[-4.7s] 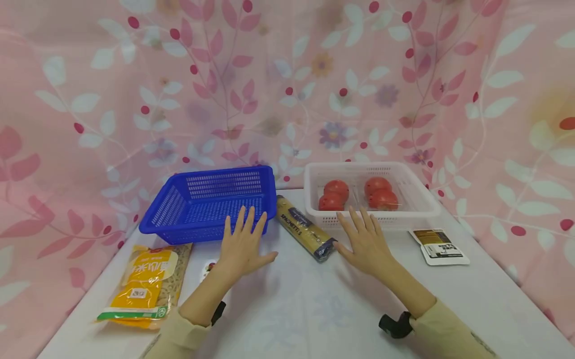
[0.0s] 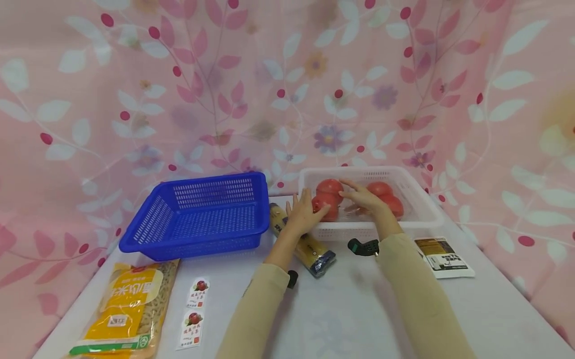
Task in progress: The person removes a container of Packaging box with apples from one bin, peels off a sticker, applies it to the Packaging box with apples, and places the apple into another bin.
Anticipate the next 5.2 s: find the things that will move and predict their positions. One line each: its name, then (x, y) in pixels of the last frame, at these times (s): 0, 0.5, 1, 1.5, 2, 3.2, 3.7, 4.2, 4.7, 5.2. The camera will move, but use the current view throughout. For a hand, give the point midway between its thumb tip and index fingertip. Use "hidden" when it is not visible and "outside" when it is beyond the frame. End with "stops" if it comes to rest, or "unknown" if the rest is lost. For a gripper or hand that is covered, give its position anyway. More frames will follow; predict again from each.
clear plastic box of red apples: (328, 199) (328, 196) (332, 189) (321, 202) (295, 270) (297, 355) (291, 355) (280, 356) stops
white apple label sticker: (198, 292) (198, 292) (198, 292) (198, 292) (198, 292) (198, 292) (198, 292) (198, 292) (198, 292) (203, 303)
backing strip with apple label: (194, 313) (194, 313) (194, 313) (194, 313) (194, 313) (194, 313) (194, 313) (194, 313) (193, 312) (199, 324)
left hand: (318, 197) (322, 197) (328, 192) (317, 203) (293, 260) (288, 336) (281, 337) (265, 336) (203, 341) outside
right hand: (339, 187) (335, 185) (335, 180) (322, 194) (303, 251) (305, 323) (304, 321) (306, 322) (297, 308) (235, 323)

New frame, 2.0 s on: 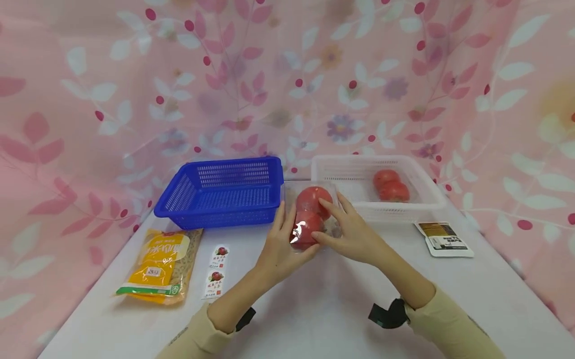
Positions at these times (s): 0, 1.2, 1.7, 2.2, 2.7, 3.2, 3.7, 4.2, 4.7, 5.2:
clear plastic box of red apples: (310, 214) (310, 274) (306, 271) (298, 266) stops
white apple label sticker: (219, 256) (219, 256) (219, 256) (219, 256) (219, 256) (225, 265) (232, 288) (229, 292) (227, 296) (225, 290)
backing strip with apple label: (216, 272) (216, 272) (216, 272) (216, 272) (217, 270) (221, 280) (229, 308) (227, 311) (227, 313) (228, 318)
left hand: (306, 224) (299, 289) (293, 289) (279, 289) (226, 292) (229, 314) (238, 353) (237, 351) (239, 349) (238, 344)
right hand: (315, 218) (314, 279) (314, 278) (315, 279) (308, 266) (254, 275) (240, 311) (228, 309) (227, 308) (225, 304)

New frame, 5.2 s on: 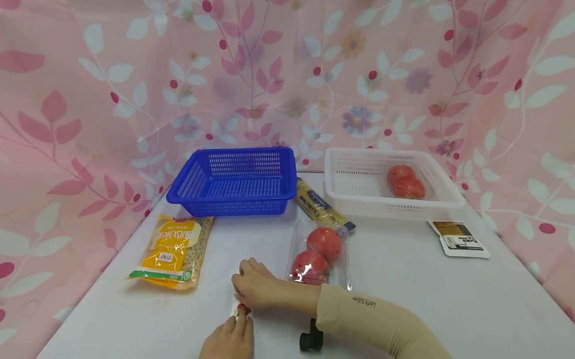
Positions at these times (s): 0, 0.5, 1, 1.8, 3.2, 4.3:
white apple label sticker: (236, 280) (235, 273) (271, 239) (326, 227) (322, 243) (323, 249)
backing strip with apple label: (239, 307) (238, 300) (243, 281) (248, 278) stops
left hand: (249, 334) (251, 334) (250, 324) (292, 280) (296, 280) (316, 282)
right hand: (236, 293) (239, 277) (276, 240) (330, 231) (319, 258) (326, 271)

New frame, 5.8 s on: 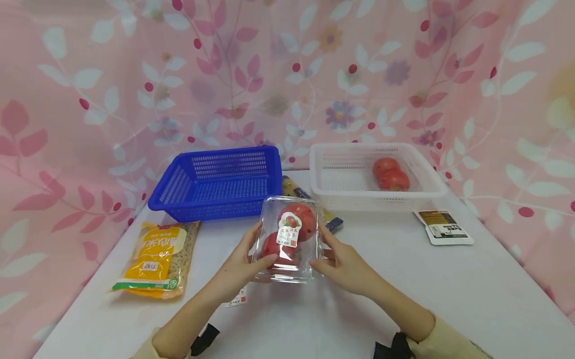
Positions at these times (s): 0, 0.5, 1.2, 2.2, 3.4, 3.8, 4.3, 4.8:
clear plastic box of red apples: (288, 239) (260, 209) (215, 167) (208, 178) (209, 185) (206, 185) stops
white apple label sticker: (288, 229) (258, 201) (212, 156) (208, 173) (206, 184) (202, 184) stops
left hand: (268, 239) (233, 208) (188, 162) (187, 176) (191, 190) stops
right hand: (312, 243) (281, 211) (230, 163) (213, 178) (209, 189) (209, 190) (205, 192) (205, 192)

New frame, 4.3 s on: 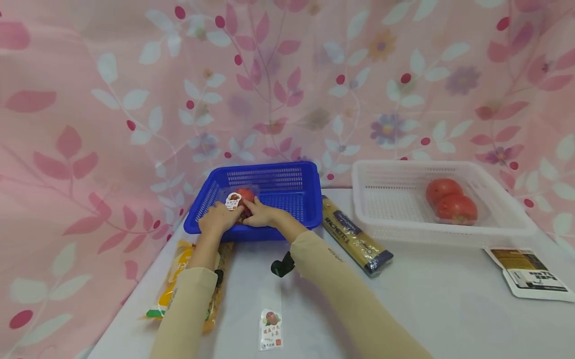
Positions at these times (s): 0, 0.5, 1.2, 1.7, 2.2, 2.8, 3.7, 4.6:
left hand: (226, 206) (226, 206) (221, 203) (245, 195) (356, 178) (418, 187) (437, 202) (434, 197)
right hand: (240, 210) (240, 211) (250, 215) (306, 201) (392, 174) (460, 182) (448, 189) (441, 190)

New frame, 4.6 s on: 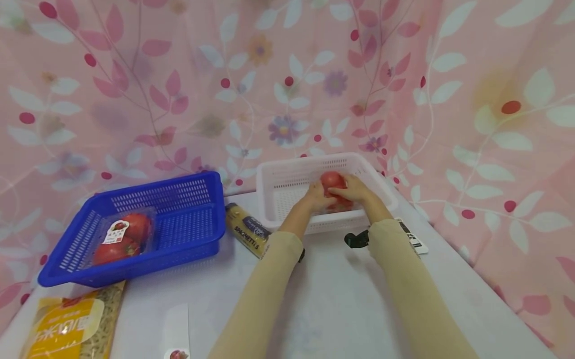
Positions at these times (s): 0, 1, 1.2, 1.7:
clear plastic box of red apples: (336, 191) (330, 188) (331, 178) (326, 169)
left hand: (328, 189) (330, 184) (330, 176) (324, 165)
right hand: (333, 182) (332, 177) (333, 170) (332, 158)

